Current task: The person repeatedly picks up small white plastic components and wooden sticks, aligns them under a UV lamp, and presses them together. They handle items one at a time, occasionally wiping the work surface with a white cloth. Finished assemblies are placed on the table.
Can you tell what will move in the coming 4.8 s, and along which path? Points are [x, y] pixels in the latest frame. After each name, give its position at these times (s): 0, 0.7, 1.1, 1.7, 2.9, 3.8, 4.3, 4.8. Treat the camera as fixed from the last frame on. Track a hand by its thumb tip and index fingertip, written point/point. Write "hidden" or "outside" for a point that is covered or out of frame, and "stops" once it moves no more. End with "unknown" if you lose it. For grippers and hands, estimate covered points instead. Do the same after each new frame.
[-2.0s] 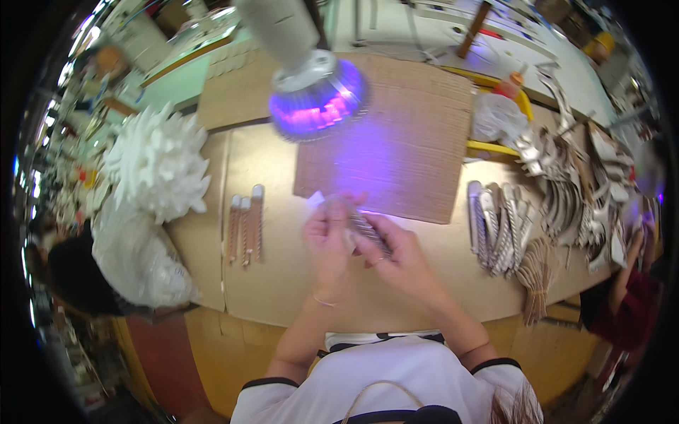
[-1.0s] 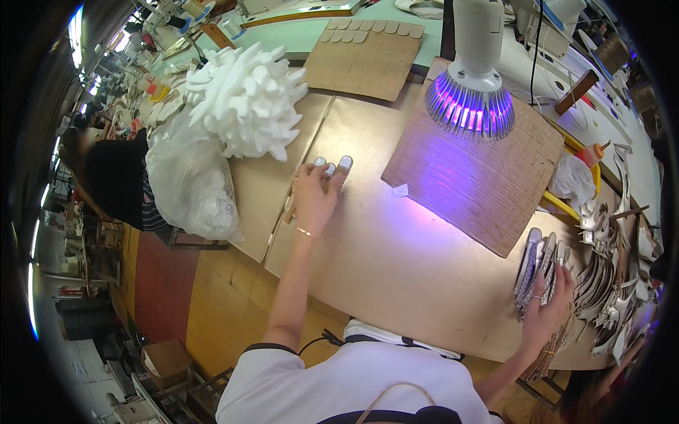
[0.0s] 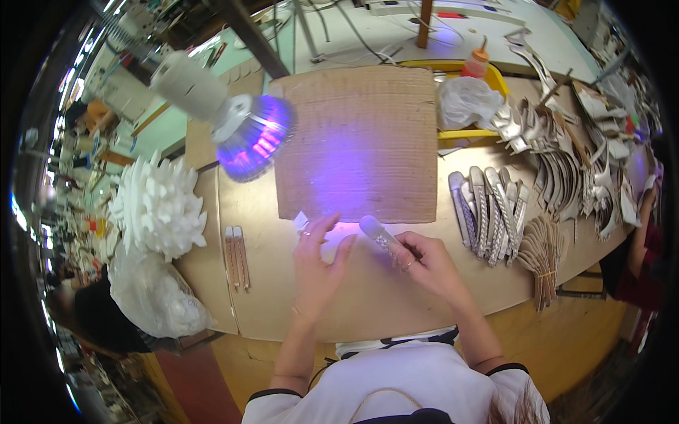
braided strap with rounded silver tip: [386, 242] [344, 187] [351, 188] [366, 184] hidden hidden hidden hidden
left hand: [346, 234]/[337, 215] [275, 100]/[273, 88] [289, 100]/[283, 90] [280, 148]/[276, 145] [313, 192]/[288, 170] [299, 203]/[272, 172] [301, 202]/[274, 169] [306, 202]/[277, 175]
right hand: [392, 249]/[389, 248] [351, 193]/[353, 194] [359, 194]/[364, 195] [371, 182]/[371, 186] [342, 191]/[341, 190] [323, 182]/[324, 183] [326, 184]/[327, 189] [330, 188]/[330, 190]

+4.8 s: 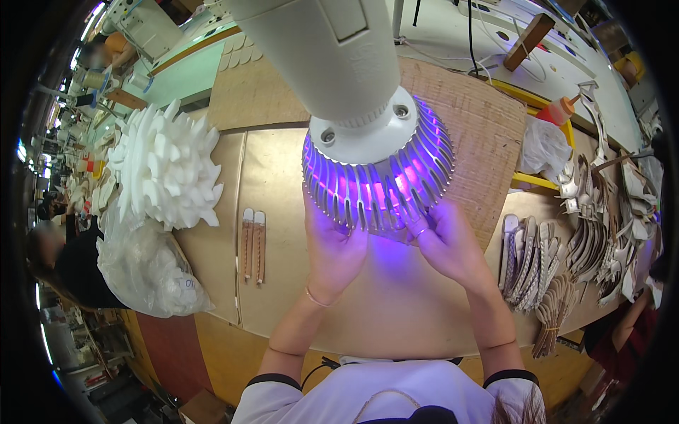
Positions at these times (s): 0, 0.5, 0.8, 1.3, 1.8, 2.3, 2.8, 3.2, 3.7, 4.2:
braided strap with rounded silver tip: hidden hidden hidden hidden [398, 223] [411, 242] [441, 263] hidden hidden hidden
left hand: [363, 212]/[333, 169] [374, 214]/[355, 179] [375, 214]/[358, 184] [367, 203]/[350, 173] [378, 203]/[365, 173] [405, 224]/[399, 216] [395, 266]/[390, 248] [369, 264]/[368, 251] [279, 236]/[263, 227] [268, 230]/[258, 219]
right hand: [402, 208]/[394, 205] [403, 208]/[396, 207] [403, 209]/[397, 209] [395, 214]/[390, 217] [401, 218]/[395, 226] [416, 250]/[410, 258] [449, 297]/[447, 297] [506, 317]/[521, 314] [424, 316]/[441, 299] [424, 311]/[443, 295]

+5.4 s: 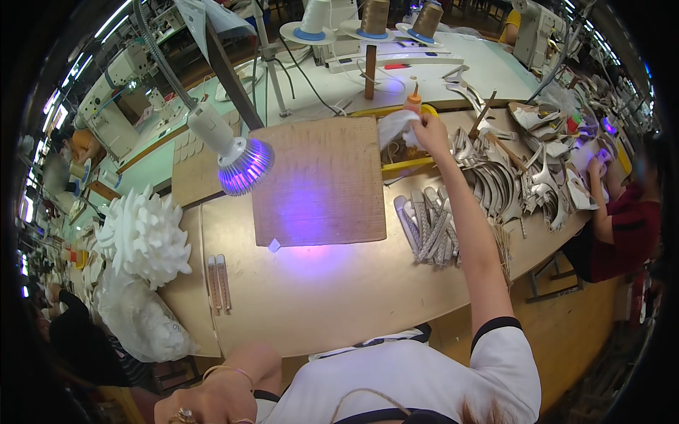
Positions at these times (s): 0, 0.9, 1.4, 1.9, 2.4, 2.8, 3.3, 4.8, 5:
translucent white plastic bag: [400, 128] [331, 293] [349, 295] [361, 316] [384, 309] [370, 295] [377, 295] [340, 278] [340, 278]
stack of beige oval pieces: hidden hidden hidden hidden hidden hidden hidden [372, 225] [357, 222]
left hand: outside [358, 303]/[354, 286] [315, 301]/[330, 310] [390, 348]/[380, 347] [362, 306]/[337, 276] [360, 315]/[327, 272] [364, 313]/[325, 273] [291, 268]/[286, 258] [340, 248]/[334, 232]
right hand: [412, 121]/[416, 121] [337, 295]/[329, 260] [391, 259]/[394, 242] [360, 323]/[350, 312] [357, 325]/[341, 309] [352, 310]/[334, 293] [362, 298]/[346, 287] [386, 222]/[382, 220] [373, 223]/[370, 218]

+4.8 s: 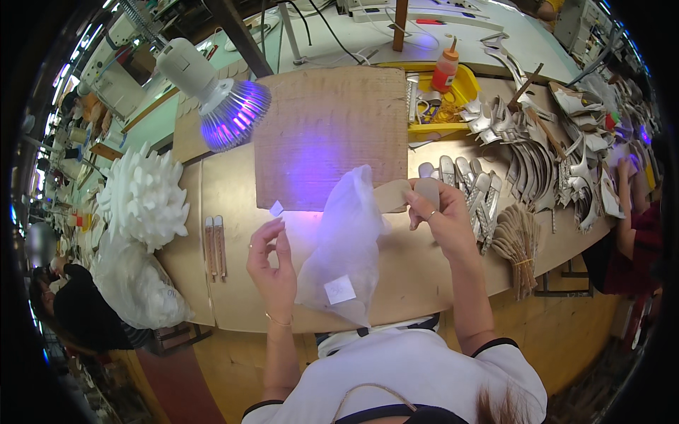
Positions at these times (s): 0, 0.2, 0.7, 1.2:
stack of beige oval pieces: [392, 195] [373, 190] [313, 143] [330, 137]
stack of beige oval pieces: [426, 195] [413, 193] [401, 183] [398, 183]
left hand: [291, 237]/[287, 226] [350, 220]/[344, 200] [310, 136]/[308, 131] [329, 130]/[322, 130]
right hand: [408, 194]/[403, 191] [392, 193]/[390, 186] [383, 179]/[385, 176] [387, 182]/[387, 175]

